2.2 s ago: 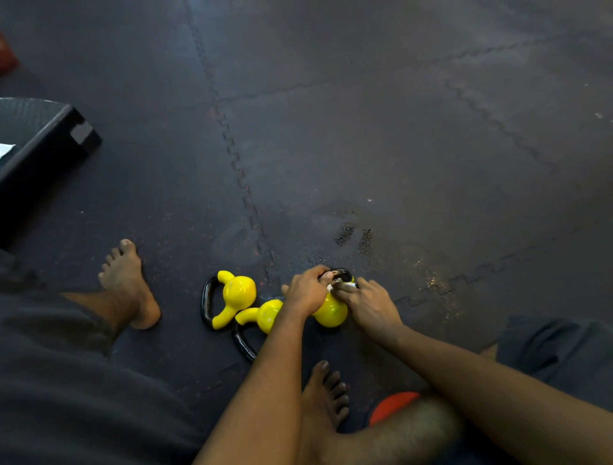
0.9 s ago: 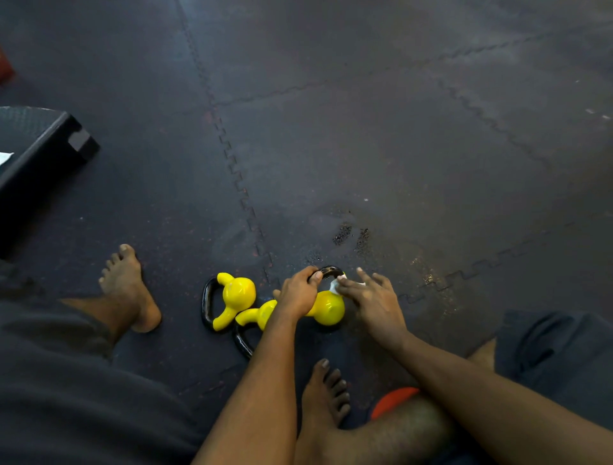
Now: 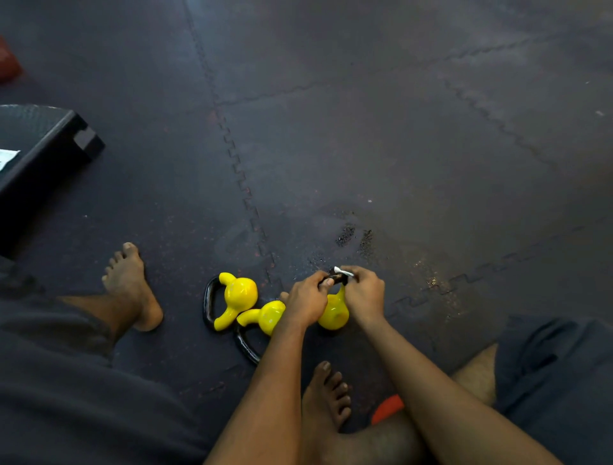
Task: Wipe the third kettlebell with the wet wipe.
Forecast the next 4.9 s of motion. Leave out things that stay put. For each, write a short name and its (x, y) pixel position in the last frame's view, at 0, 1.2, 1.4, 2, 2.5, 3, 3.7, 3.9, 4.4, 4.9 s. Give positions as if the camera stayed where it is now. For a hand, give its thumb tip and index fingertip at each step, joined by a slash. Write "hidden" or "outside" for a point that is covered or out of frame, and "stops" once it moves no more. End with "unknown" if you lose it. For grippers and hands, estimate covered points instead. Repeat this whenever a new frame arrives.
white wet wipe: (344, 272) (345, 277) (347, 275) (360, 287) (357, 290) (353, 291) (345, 287) (348, 292) (353, 296) (346, 294)
left hand: (328, 278)/(330, 279) (324, 279)/(323, 284) (324, 279)/(324, 283) (341, 295)/(323, 300) (340, 296)/(322, 305) (341, 294)/(323, 303) (335, 290)/(318, 301) stops
right hand: (353, 281)/(340, 268) (343, 289)/(343, 272) (347, 285)/(346, 266) (360, 290)/(353, 298) (361, 289)/(350, 291) (357, 291)/(348, 292) (348, 301)/(343, 285) (353, 296)/(346, 284) (344, 310)/(349, 303) (348, 305)/(348, 302)

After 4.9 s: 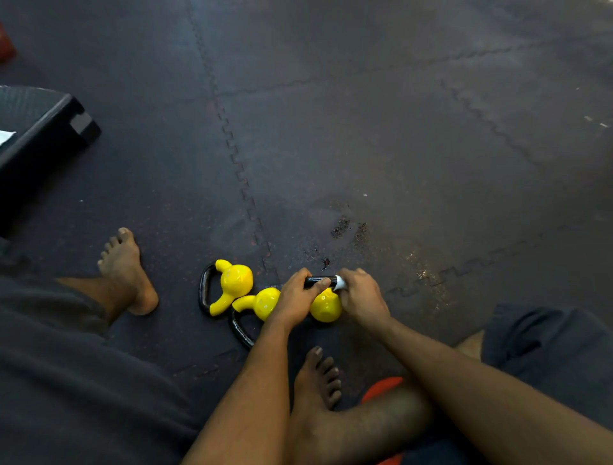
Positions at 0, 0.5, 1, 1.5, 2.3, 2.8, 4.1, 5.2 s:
yellow kettlebell with black handle: (326, 300) (328, 300) (328, 300) (329, 299) (328, 298) (333, 300) (340, 299) (338, 297)
white wet wipe: (340, 282) (361, 275) (345, 283) (345, 275) (345, 272) (342, 277) (358, 277) (356, 268)
left hand: (328, 280)/(313, 289) (328, 278)/(318, 286) (325, 277)/(315, 290) (324, 277)/(315, 291) (321, 278)/(314, 292) (327, 280)/(320, 292) (334, 281)/(333, 290) (331, 280)/(330, 289)
right hand: (341, 293)/(342, 290) (352, 278)/(351, 280) (345, 287)/(341, 274) (349, 288)/(349, 264) (348, 281)/(347, 265) (350, 275)/(345, 276) (359, 276)/(353, 278) (360, 280)/(354, 261)

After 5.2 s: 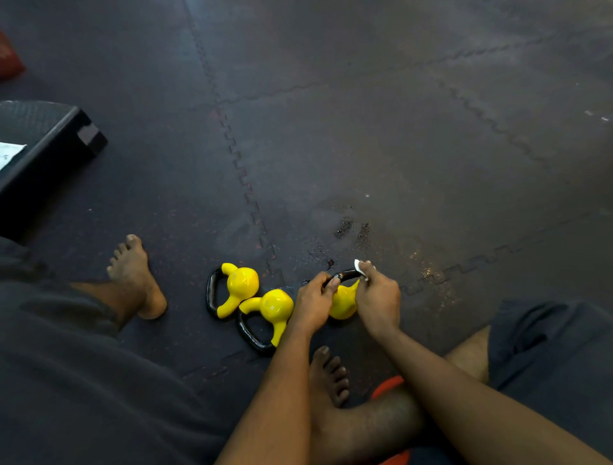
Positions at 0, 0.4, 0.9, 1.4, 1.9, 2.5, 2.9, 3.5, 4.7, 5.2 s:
yellow kettlebell with black handle: (343, 296) (341, 298) (343, 299) (341, 300) (344, 300) (345, 299) (342, 300) (353, 302) (356, 297) (353, 296)
white wet wipe: (360, 268) (354, 269) (364, 275) (350, 280) (354, 278) (358, 283) (353, 288) (371, 278) (362, 269) (358, 266)
left hand: (336, 279)/(335, 289) (336, 281)/(336, 290) (340, 282)/(340, 290) (341, 287)/(334, 295) (347, 293)/(338, 299) (333, 272)/(334, 269) (338, 270)/(338, 267) (351, 279)/(338, 279) (351, 283)/(351, 294) (348, 283)/(351, 294)
right hand: (364, 279)/(358, 261) (358, 280)/(355, 263) (364, 280)/(365, 270) (356, 282)/(352, 276) (357, 278)/(355, 274) (349, 278)/(350, 275) (342, 282)/(347, 281) (374, 287)/(371, 283) (371, 284)/(360, 264) (368, 285)/(359, 259)

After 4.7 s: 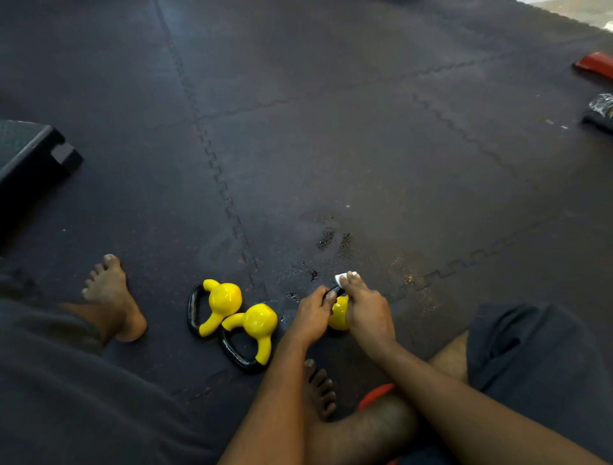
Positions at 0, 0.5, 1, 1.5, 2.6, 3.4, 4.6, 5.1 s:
white wet wipe: (343, 279) (339, 277) (339, 272) (337, 273) hidden (359, 277) (350, 297) (349, 298)
right hand: (352, 294)/(341, 274) (349, 295)/(340, 270) (351, 292)/(341, 266) (347, 294)/(339, 269) (357, 297)/(347, 296) (370, 292)/(359, 277) (358, 294)/(362, 287) (360, 296)/(367, 284)

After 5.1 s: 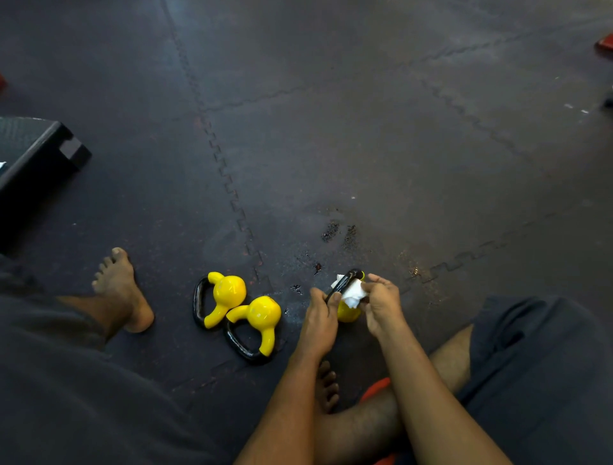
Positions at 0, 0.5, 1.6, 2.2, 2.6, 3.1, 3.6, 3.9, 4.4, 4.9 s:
yellow kettlebell with black handle: (348, 304) (348, 302) (337, 297) (339, 298) (339, 298) (337, 297) (332, 294) (338, 294) (341, 296) (337, 303)
white wet wipe: (352, 291) (350, 291) (346, 266) (357, 272) (359, 272) (358, 282) (345, 278) (359, 282) (381, 277) (355, 285)
left hand: (336, 293)/(329, 305) (340, 291)/(334, 300) (321, 285)/(329, 277) (323, 284)/(331, 275) (319, 285)/(326, 274) (317, 285)/(323, 274) (320, 283)/(328, 274) (331, 281)/(338, 274) (322, 282)/(328, 271) (315, 291)/(324, 285)
right hand: (364, 289)/(370, 277) (358, 292)/(368, 275) (354, 281)/(343, 264) (359, 283)/(351, 264) (360, 280)/(353, 267) (359, 285)/(353, 271) (343, 291)/(340, 273) (342, 289)/(340, 280) (377, 272)/(378, 271) (354, 286)/(347, 285)

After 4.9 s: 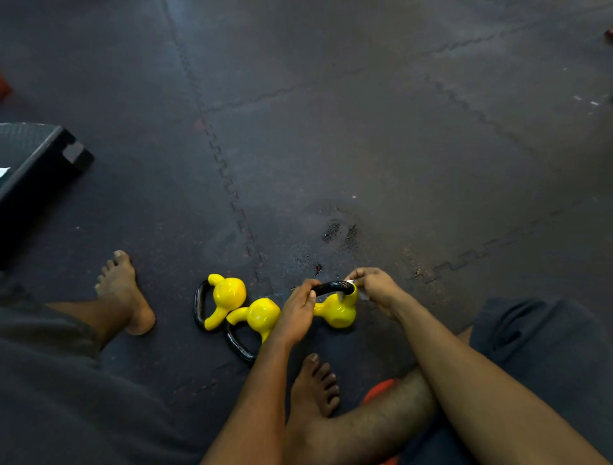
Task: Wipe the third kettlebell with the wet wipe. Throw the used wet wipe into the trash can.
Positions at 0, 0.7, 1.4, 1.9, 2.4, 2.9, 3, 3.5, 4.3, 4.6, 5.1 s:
yellow kettlebell with black handle: (337, 305) (336, 303) (336, 299) (330, 297) (325, 294) (322, 290) stops
white wet wipe: (355, 287) (352, 281) (349, 276) (345, 270) (338, 270) (328, 262) (328, 259) (275, 243) (239, 162) (235, 96) outside
left hand: (315, 292)/(323, 287) (311, 290)/(318, 285) (312, 286)/(316, 275) (308, 283)/(312, 274) (298, 276)/(303, 269) (298, 272)/(297, 267) (297, 254)/(298, 251) (248, 234)/(254, 225) (221, 151)/(225, 152) (216, 90)/(220, 90) outside
right hand: (354, 287)/(347, 287) (347, 279)/(344, 279) (356, 280)/(345, 269) (348, 279)/(345, 265) (345, 273)/(339, 260) (341, 263)/(328, 252) (340, 258)/(328, 249) (289, 234)/(277, 230) (248, 152)/(246, 149) (243, 90)/(241, 87) outside

